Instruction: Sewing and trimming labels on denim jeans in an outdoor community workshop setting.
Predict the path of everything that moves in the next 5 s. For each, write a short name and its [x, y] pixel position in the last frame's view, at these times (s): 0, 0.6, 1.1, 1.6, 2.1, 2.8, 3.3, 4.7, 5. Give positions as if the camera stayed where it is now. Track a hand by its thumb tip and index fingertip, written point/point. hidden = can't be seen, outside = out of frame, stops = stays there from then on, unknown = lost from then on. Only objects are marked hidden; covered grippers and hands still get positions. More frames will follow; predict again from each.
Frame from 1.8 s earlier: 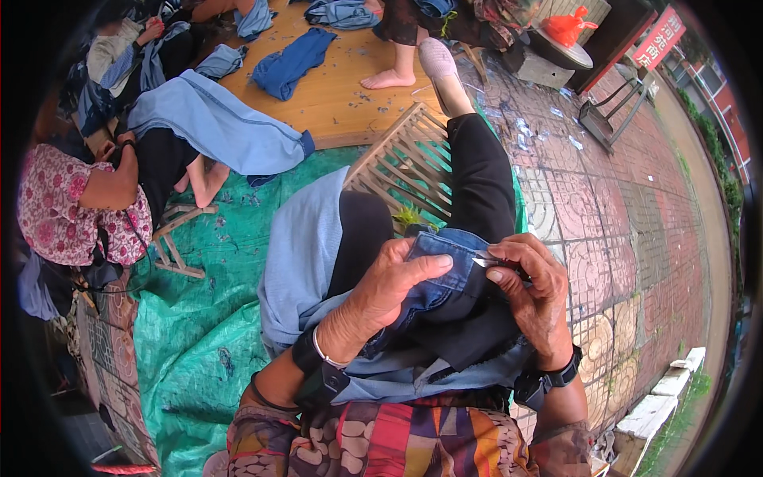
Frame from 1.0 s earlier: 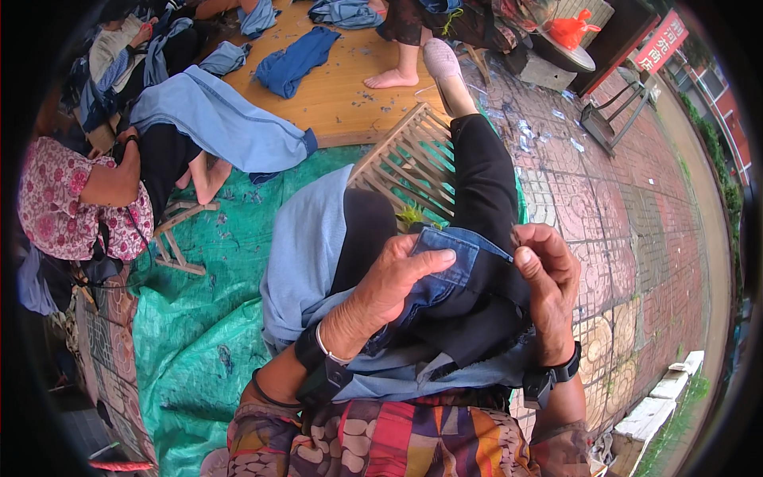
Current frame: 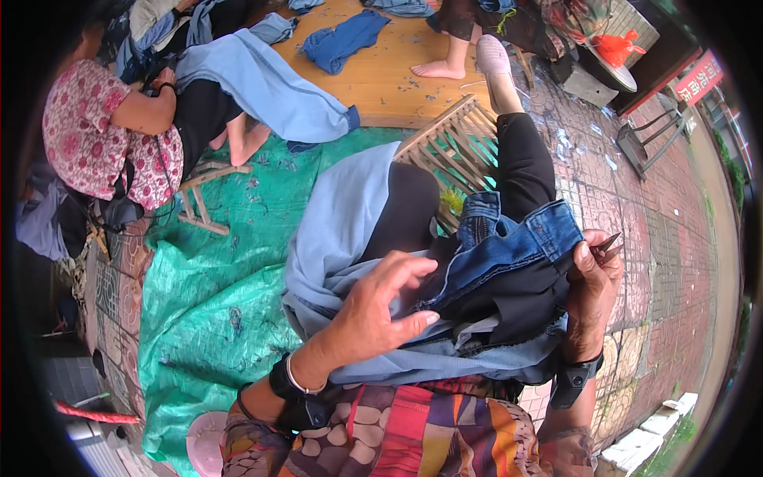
blue denim jeans: [459, 304] [459, 310] [465, 315] [481, 314] [477, 315] [475, 321] [476, 315] [491, 321] [486, 326]
small metal thread snips: [603, 249] [611, 246] [617, 242] [612, 249] [611, 253] [577, 278] [660, 273] [568, 341] [557, 351]
left hand: [431, 314]/[433, 263] [433, 309]/[433, 274] [446, 321]/[448, 309] [492, 261]/[496, 281] [504, 258]/[498, 275] [499, 259]/[497, 270] [481, 261]/[487, 275] [484, 323]/[488, 304] [477, 314]/[478, 301]
right hand: [579, 243]/[583, 238] [587, 241]/[590, 236] [596, 232]/[597, 229] [598, 236]/[594, 240] [598, 242]/[594, 244] [542, 268]/[551, 249] [645, 258]/[639, 266] [540, 318]/[551, 317] [527, 329]/[539, 326]

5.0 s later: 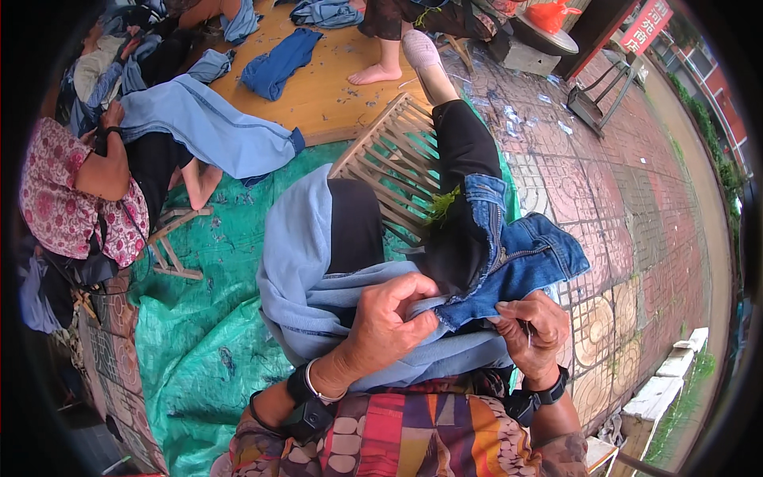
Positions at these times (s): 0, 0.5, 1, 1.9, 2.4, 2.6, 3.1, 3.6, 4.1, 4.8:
blue denim jeans: [447, 320] [449, 318] [453, 321] [446, 325] [449, 326] [445, 324] [437, 326] [438, 326] [457, 286] [456, 287]
small metal thread snips: [528, 330] [515, 332] [545, 330] [503, 266] [494, 275] [487, 273] [480, 272] [496, 261] [494, 226] [512, 193]
left hand: [435, 310]/[434, 297] [430, 319]/[430, 303] [455, 307]/[438, 281] [448, 305]/[441, 284] [449, 307]/[440, 282] [447, 305]/[445, 279] [444, 300]/[446, 288] [447, 302]/[449, 284] [460, 332]/[469, 318] [461, 341]/[473, 327]
right hand: [492, 315]/[502, 310] [484, 317]/[491, 311] [509, 325]/[515, 311] [494, 288]/[500, 251] [499, 294]/[494, 267] [495, 290]/[491, 264] [486, 288]/[483, 265] [484, 281]/[493, 255] [470, 235]/[488, 198] [489, 204]/[483, 204]

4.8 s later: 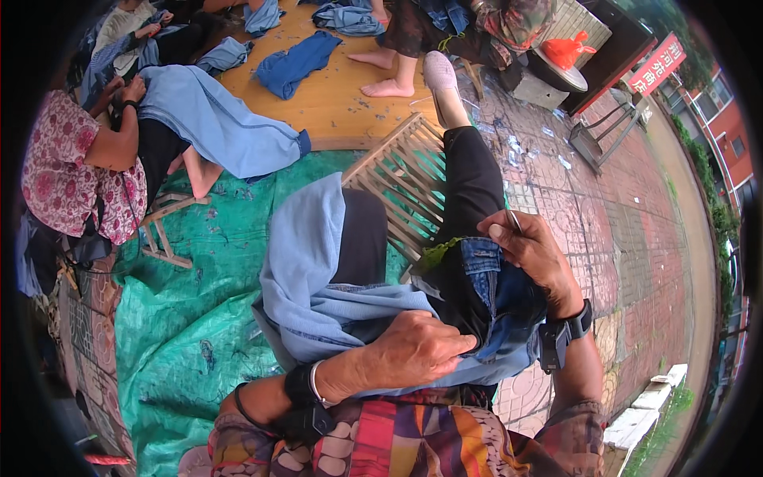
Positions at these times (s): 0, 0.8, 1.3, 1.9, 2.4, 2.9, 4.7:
blue denim jeans: [453, 306] [452, 328] [450, 333] stops
small metal thread snips: [514, 223] [547, 235] [539, 255] [529, 280] [536, 280] [543, 280] [511, 279]
left hand: [453, 357]/[466, 345] [487, 270]/[489, 265] [484, 281]/[486, 275] [477, 282]/[484, 268] [480, 288]/[489, 272] [479, 286]/[483, 270] [473, 286]/[484, 272]
right hand: [492, 231]/[485, 231] [521, 234]/[513, 230] [544, 219]/[541, 240] [508, 279]/[507, 266] [562, 250]/[561, 259] [515, 274]/[517, 268] [499, 291]/[507, 269]

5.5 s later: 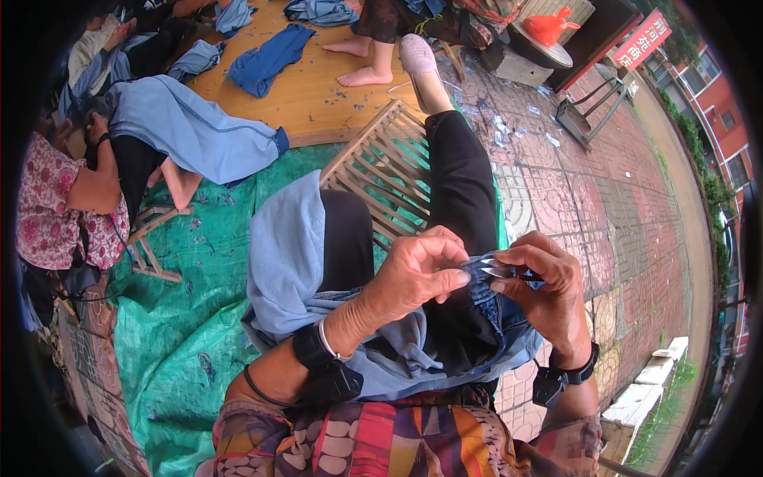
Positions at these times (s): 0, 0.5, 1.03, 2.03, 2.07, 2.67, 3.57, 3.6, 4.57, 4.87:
blue denim jeans: [435, 337] [432, 337] [432, 339] [427, 340] [427, 340] [425, 340] [426, 339] [425, 339] [420, 342] [420, 343]
small metal thread snips: [505, 271] [495, 270] [493, 275] [469, 274] [469, 274] [468, 273] [511, 258] [512, 263] [461, 300] [462, 300]
left hand: [466, 281]/[469, 269] [463, 283]/[462, 270] [464, 286]/[464, 274] [460, 283]/[471, 241] [459, 283]/[471, 241] [460, 285]/[473, 246] [467, 280]/[471, 272] [467, 278]/[470, 270] [460, 279]/[463, 267] [460, 278]/[464, 266]
right hand: [496, 288]/[503, 258] [490, 286]/[496, 265] [485, 289]/[490, 270] [489, 281]/[491, 273] [490, 282]/[491, 274] [490, 280]/[489, 270] [494, 275]/[503, 241] [496, 279]/[504, 244] [478, 306]/[470, 293] [478, 305]/[470, 293]

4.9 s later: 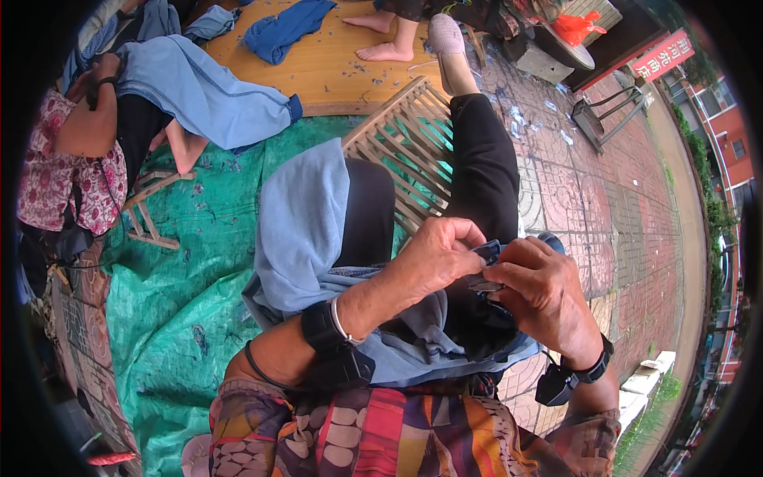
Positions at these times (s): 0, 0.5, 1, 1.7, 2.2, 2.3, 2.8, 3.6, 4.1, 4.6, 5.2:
small metal thread snips: [488, 285] [505, 273] [505, 279] [508, 274] [535, 277] [531, 281] [522, 289] [517, 287] stops
left hand: [485, 263]/[489, 251] [488, 259]/[489, 248] [490, 251]/[497, 239] [493, 249]/[500, 240] [494, 249]/[504, 236] [493, 249]/[503, 235] [493, 268]/[501, 236] stops
right hand: [503, 292]/[499, 278] [506, 289]/[506, 268] [507, 296]/[507, 269] [505, 292]/[507, 262] [517, 297]/[523, 264] [516, 299]/[523, 267] [521, 306]/[526, 279] [515, 304]/[522, 279] [514, 299]/[520, 282] [515, 301]/[523, 278] [510, 300]/[516, 280]

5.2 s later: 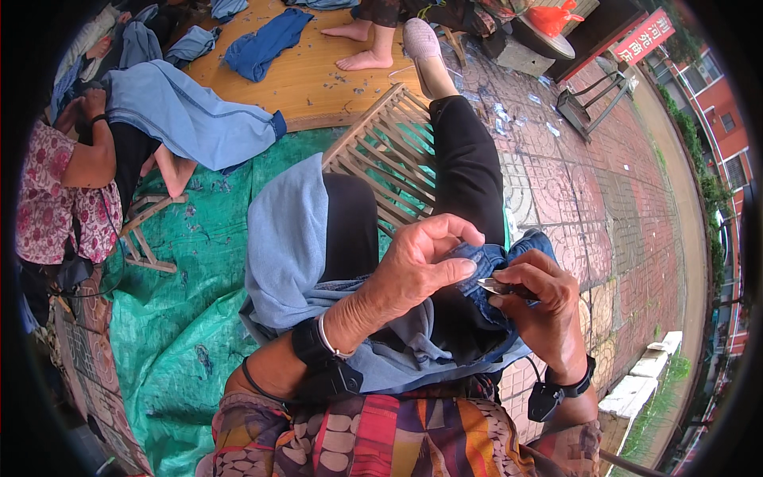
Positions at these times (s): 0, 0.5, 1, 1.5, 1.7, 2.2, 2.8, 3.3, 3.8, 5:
blue denim jeans: [430, 330] [431, 330] [430, 331] [432, 332] [431, 332] [432, 330] [431, 331] [444, 325] [446, 323] [454, 304]
small metal thread snips: [501, 286] [502, 288] [508, 288] [501, 288] [500, 284] [502, 282] [506, 281] [571, 250] [584, 247] hidden
left hand: [473, 267]/[479, 240] [474, 268]/[479, 241] [473, 270]/[480, 243] [475, 270]/[480, 245] [473, 269]/[479, 245] [472, 268]/[480, 247] [473, 269]/[478, 247] [455, 272]/[474, 234] [452, 279]/[459, 221] [457, 256]/[467, 223]
right hand: [498, 301]/[502, 280] [493, 301]/[499, 285] [496, 306]/[502, 285] [500, 303]/[501, 279] [499, 298]/[500, 277] [491, 298]/[497, 279] [494, 297]/[499, 278] [549, 258]/[538, 240] [545, 257]/[553, 251] [533, 252]/[546, 191]

